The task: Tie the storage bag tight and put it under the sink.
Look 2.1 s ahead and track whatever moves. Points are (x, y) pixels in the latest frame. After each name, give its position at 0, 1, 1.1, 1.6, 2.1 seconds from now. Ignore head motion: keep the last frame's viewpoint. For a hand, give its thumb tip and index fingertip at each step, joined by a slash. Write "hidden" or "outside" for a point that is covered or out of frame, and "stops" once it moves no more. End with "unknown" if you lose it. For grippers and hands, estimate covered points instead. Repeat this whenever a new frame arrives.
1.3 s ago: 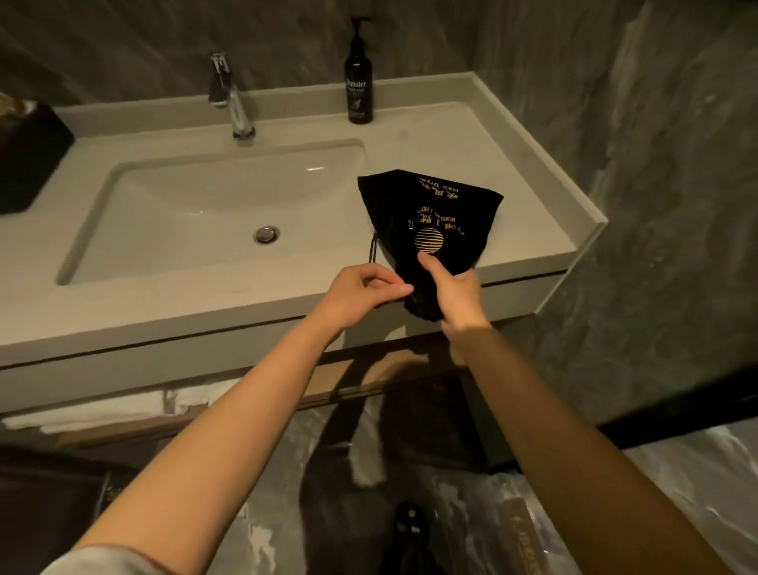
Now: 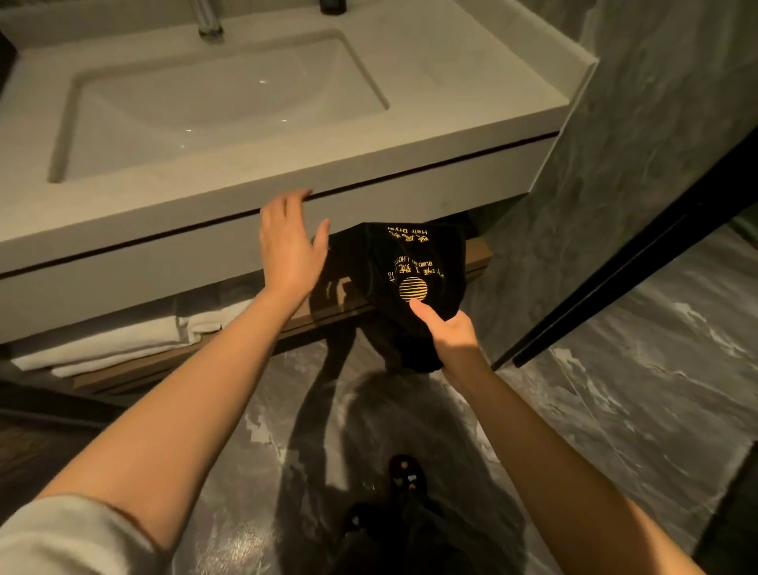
black drawstring hair dryer bag: (413, 285) (382, 291) (374, 286) (352, 268) (344, 266)
left hand: (324, 215)/(306, 188) (326, 184)/(301, 151) (331, 186)/(300, 151) stops
right hand: (413, 302)/(417, 299) (384, 303)/(387, 299) (375, 297)/(379, 292) (352, 276)/(359, 272) (345, 274)/(357, 266)

